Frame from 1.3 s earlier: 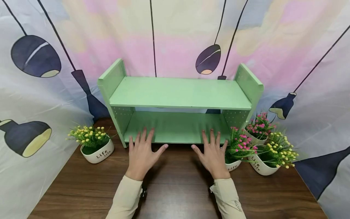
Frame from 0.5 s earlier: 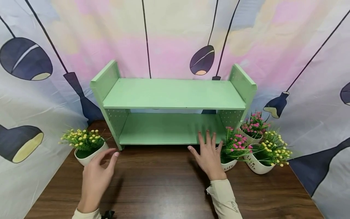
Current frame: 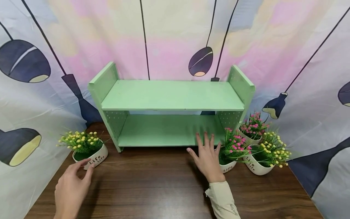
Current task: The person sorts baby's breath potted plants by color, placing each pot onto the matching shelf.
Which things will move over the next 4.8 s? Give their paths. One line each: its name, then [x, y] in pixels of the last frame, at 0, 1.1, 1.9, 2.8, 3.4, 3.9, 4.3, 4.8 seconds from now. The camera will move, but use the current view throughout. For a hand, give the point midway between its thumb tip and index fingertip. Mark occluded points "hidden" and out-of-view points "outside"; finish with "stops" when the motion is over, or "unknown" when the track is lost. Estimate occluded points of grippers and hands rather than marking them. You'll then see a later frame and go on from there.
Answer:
yellow baby's breath in white pot: [87, 151] [88, 153] [95, 160] [94, 160] [95, 160] [95, 161] [97, 160] [100, 160]
left hand: [85, 163] [81, 162] [90, 170] [90, 170] [91, 170] [90, 170] [91, 171] [94, 172]

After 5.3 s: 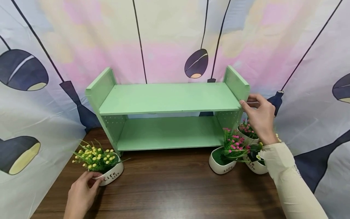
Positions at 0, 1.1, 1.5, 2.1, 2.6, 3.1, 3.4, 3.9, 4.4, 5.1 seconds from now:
yellow baby's breath in white pot: [103, 165] [119, 151] [128, 144] [136, 137] [140, 133] stops
left hand: [97, 178] [109, 164] [118, 159] [127, 148] [130, 142] [131, 139] [131, 138] [126, 136] [92, 102] [88, 88]

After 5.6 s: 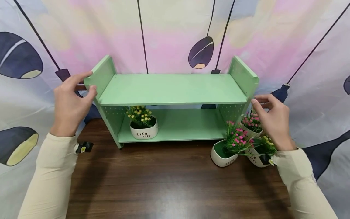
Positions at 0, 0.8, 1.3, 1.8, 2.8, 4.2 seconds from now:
pink baby's breath in white pot: [229, 147] [229, 147] [229, 147] [229, 147] [227, 150] [221, 136]
right hand: [250, 99] [252, 141] [250, 154] [237, 156] [229, 158] [221, 150]

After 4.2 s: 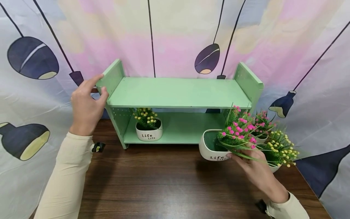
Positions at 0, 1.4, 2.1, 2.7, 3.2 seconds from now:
pink baby's breath in white pot: [224, 139] [173, 83] [149, 77] [145, 75] [145, 75]
right hand: [225, 154] [172, 99] [147, 89] [143, 85] [143, 85]

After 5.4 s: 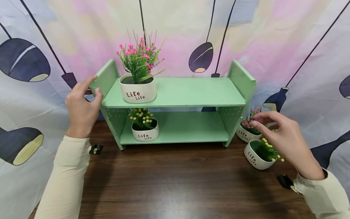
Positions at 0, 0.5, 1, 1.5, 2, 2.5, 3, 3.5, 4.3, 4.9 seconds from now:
yellow baby's breath in white pot: [264, 151] [264, 151] [264, 151] [264, 149] [264, 150] [257, 154] [248, 154] [237, 149] [217, 137] [207, 129]
right hand: [249, 121] [251, 150] [250, 162] [257, 161] [255, 161] [249, 166] [243, 169] [235, 165] [218, 154] [208, 142]

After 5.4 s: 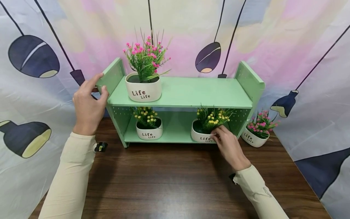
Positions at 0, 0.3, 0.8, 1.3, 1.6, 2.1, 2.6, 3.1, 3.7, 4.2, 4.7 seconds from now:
right hand: [207, 137] [205, 134] [204, 133] [204, 133] [218, 136] [251, 141] [253, 143] [253, 140] [253, 144] [252, 148] [256, 151]

